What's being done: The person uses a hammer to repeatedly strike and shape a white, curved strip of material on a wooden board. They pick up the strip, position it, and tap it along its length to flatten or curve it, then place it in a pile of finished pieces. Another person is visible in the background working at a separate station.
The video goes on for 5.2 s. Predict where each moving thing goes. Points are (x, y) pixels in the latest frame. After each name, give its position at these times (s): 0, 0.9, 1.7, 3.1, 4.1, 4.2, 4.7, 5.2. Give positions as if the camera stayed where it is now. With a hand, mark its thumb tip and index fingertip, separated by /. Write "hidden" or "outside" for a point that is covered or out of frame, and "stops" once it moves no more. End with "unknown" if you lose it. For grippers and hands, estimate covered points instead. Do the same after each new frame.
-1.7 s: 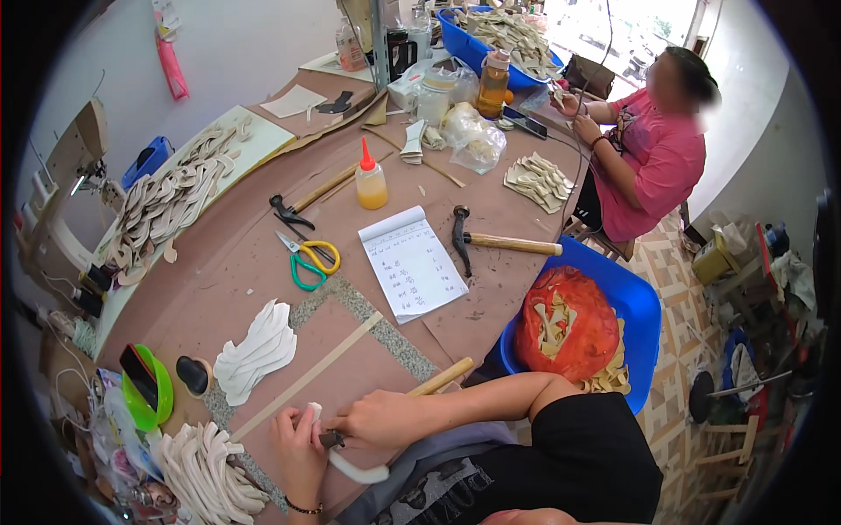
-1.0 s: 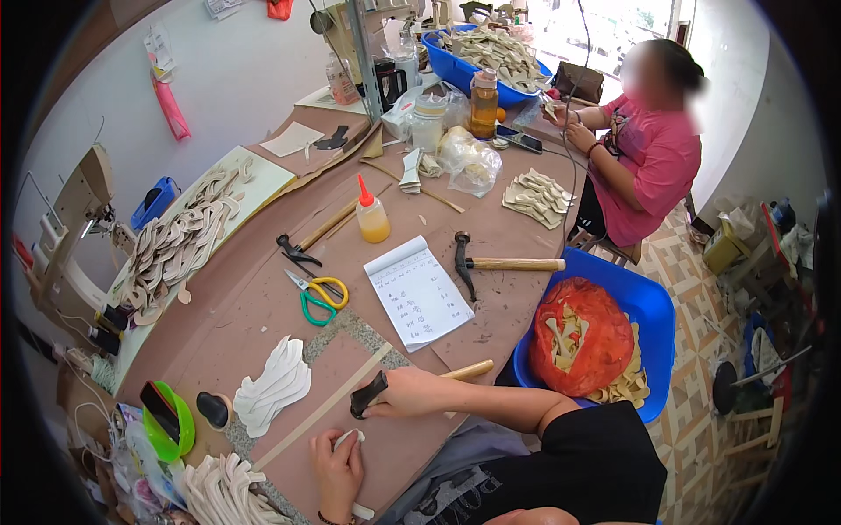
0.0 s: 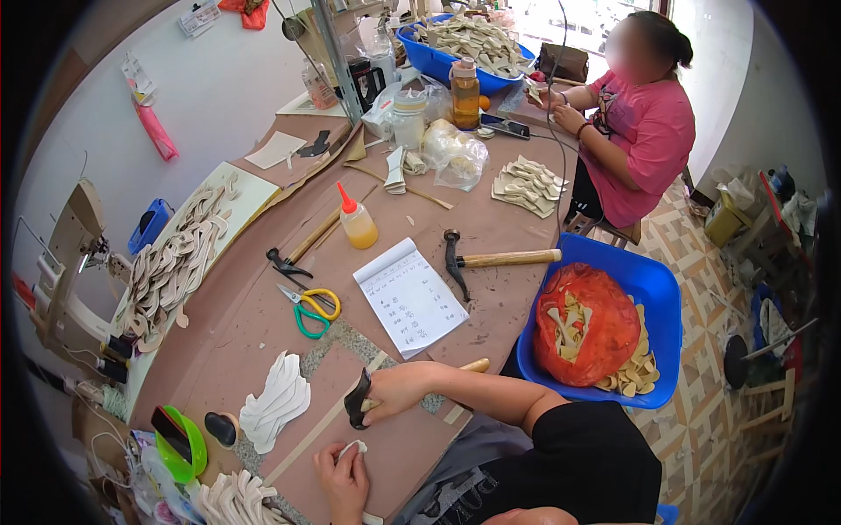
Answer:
wooden-handled hammer with black head: (399, 391) (399, 387) (394, 390) (393, 389) (393, 389) (394, 389) (402, 392) (405, 415)
white curved strip: (348, 457) (351, 458) (346, 461) (350, 453) (350, 454) (350, 454) (361, 463) (383, 501)
left hand: (357, 457)/(356, 447) (360, 458)/(357, 447) (356, 458)/(353, 448) (356, 455)/(355, 443) (356, 455)/(355, 444) (356, 456)/(356, 444) (368, 456)/(359, 445) (377, 448)/(372, 442)
right hand: (371, 424)/(366, 415) (375, 420)/(364, 412) (366, 421)/(357, 405) (365, 419)/(360, 405) (366, 421)/(362, 407) (365, 420)/(361, 407) (377, 418)/(369, 406) (392, 437)/(378, 419)

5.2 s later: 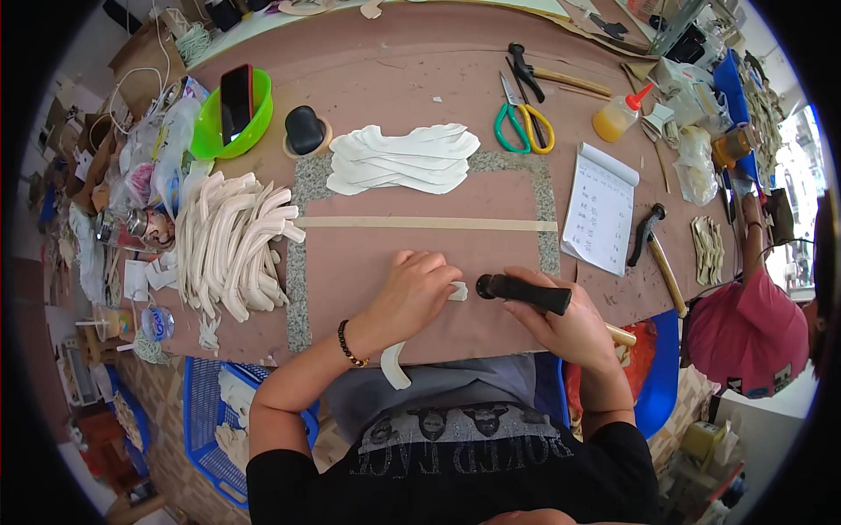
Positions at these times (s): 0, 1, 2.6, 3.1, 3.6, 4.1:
wooden-handled hammer with black head: (541, 299) (526, 296) (496, 284) (489, 287) (488, 283) (483, 282)
white curved strip: (398, 339) (400, 340) (395, 346) (397, 347) (412, 323) (421, 306)
left hand: (451, 288)/(454, 279) (436, 306)/(451, 290) (425, 308)/(428, 299) (420, 316)/(425, 295) (425, 308)/(423, 297) (422, 315)/(426, 296)
right hand: (507, 305)/(509, 275) (497, 307)/(486, 257) (460, 297)/(459, 256) (462, 297)/(447, 256) (454, 295)/(448, 258) (448, 297)/(445, 262)

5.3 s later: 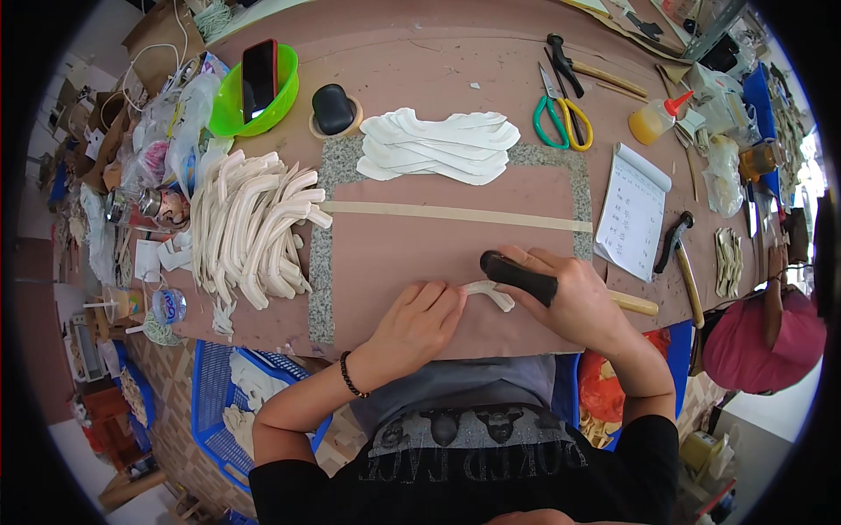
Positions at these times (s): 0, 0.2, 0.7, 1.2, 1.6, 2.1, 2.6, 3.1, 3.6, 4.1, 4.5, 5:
wooden-handled hammer with black head: (541, 283) (532, 280) (510, 292) (489, 305) (502, 291) (507, 307) (490, 300) (488, 299) (484, 299) (480, 303) stops
white curved strip: (468, 290) (464, 291) (448, 297) (438, 307) (438, 306) (442, 307) (439, 310) (438, 309) (440, 311) (440, 315) stops
left hand: (444, 323)/(461, 289) (439, 328)/(455, 292) (428, 336)/(437, 299) (418, 340)/(422, 310) (414, 325)/(415, 313) (426, 318)/(433, 305) (424, 321)/(428, 303) (424, 318)/(420, 300) (425, 324)/(420, 305) (432, 328)/(430, 310) stops
right hand: (507, 295)/(503, 253) (499, 295)/(494, 253) (480, 307)/(471, 265) (469, 312)/(444, 275) (479, 311)/(456, 267) (477, 317)/(465, 283) (457, 313)/(451, 276) (455, 316)/(453, 278) (455, 312)/(443, 275) (452, 318)/(441, 283) stops

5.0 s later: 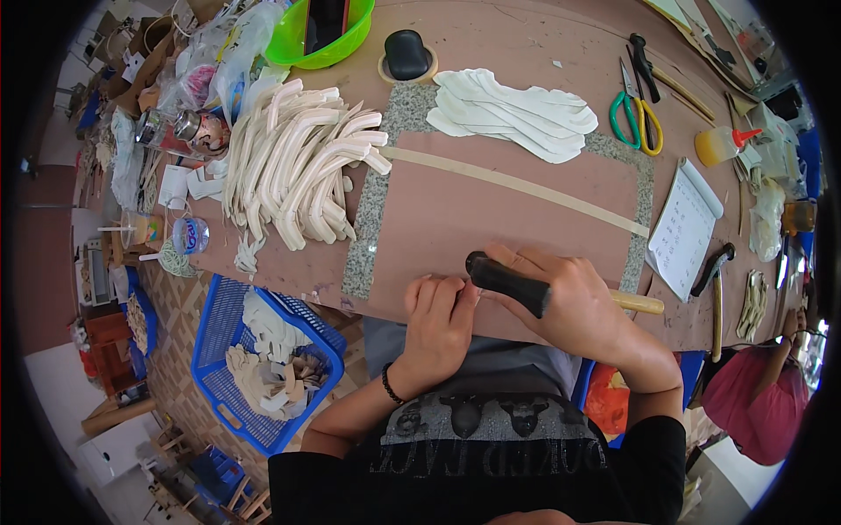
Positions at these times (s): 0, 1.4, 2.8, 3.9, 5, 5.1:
wooden-handled hammer with black head: (531, 289) (555, 276) (534, 285) (608, 239) (598, 260) (600, 258)
white curved strip: (478, 291) (520, 293) (524, 317) (325, 158) stops
left hand: (474, 305)/(474, 287) (468, 300)/(479, 287) (488, 323)/(486, 302) (516, 161)/(511, 127) (530, 114)/(524, 117) (530, 102)/(521, 106)
right hand: (499, 296)/(493, 255) (523, 288)/(515, 248) (506, 297)/(499, 259) (581, 245)/(585, 229) (562, 255)/(567, 232) (561, 255)/(566, 232)

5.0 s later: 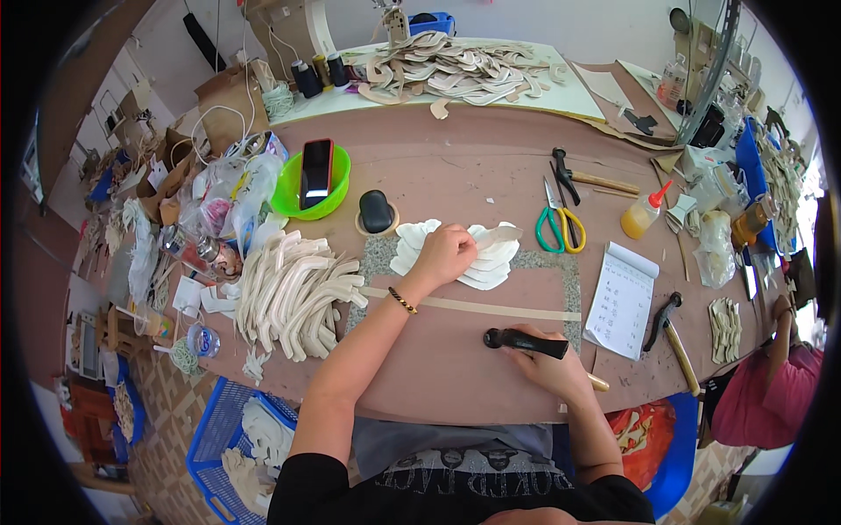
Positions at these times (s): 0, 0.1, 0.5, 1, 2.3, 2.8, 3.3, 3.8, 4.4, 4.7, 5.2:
wooden-handled hammer with black head: (539, 348) (540, 346) (536, 347) (539, 358) (547, 364) (536, 364) (540, 359) (530, 367) (539, 372) (550, 352) (550, 367)
white curved strip: (478, 244) (475, 233) (459, 289) (445, 313) (450, 378) (449, 382) (449, 388) (448, 390) (447, 391) (480, 372) (484, 373)
left hand: (474, 246)/(470, 249) (472, 237)/(466, 241) (455, 294)/(459, 285) (454, 334)/(450, 322) (487, 380)/(490, 361) (483, 387)/(485, 367) (477, 396)/(482, 376) (468, 399)/(476, 379) (463, 395)/(470, 384) (497, 379)/(501, 362) (482, 396)/(488, 367)
right hand: (506, 351)/(510, 333) (505, 351)/(509, 333) (506, 350)/(510, 335) (513, 361)/(517, 344) (522, 372)/(522, 340) (518, 368)/(512, 333) (525, 368)/(513, 328) (516, 379)/(503, 338) (524, 382)/(515, 346) (535, 357)/(533, 322) (529, 377)/(526, 340)

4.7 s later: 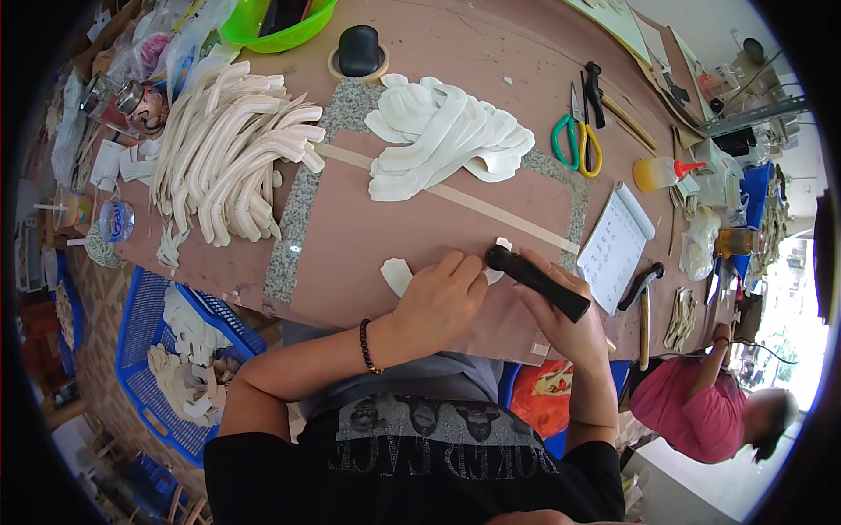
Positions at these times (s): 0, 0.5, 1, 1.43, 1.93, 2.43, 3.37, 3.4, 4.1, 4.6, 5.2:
wooden-handled hammer with black head: (545, 287) (541, 305) (526, 318) (506, 314) (527, 290) (513, 319) (499, 333) (498, 333) (483, 315) (470, 314) (507, 327)
white curved strip: (449, 285) (454, 287) (451, 288) (438, 293) (453, 294) (461, 291) (464, 286) (462, 286) (460, 281) (463, 277) (430, 305)
left hand: (469, 297)/(477, 278) (447, 315)/(461, 281) (425, 319)/(436, 291) (409, 320)/(419, 297) (430, 312)/(435, 298) (419, 324)/(430, 304) (393, 309)/(405, 295) (393, 309)/(404, 295) (402, 330)/(405, 314) (401, 330)/(406, 316) (440, 264)/(451, 245)
right hand: (525, 287)/(535, 244) (511, 308)/(520, 263) (498, 315)/(495, 266) (488, 316)/(477, 264) (508, 298)/(514, 248) (495, 327)/(487, 270) (473, 337)/(461, 290) (470, 339)/(458, 291) (446, 322)/(444, 271) (445, 319)/(435, 270) (480, 333)/(483, 288)

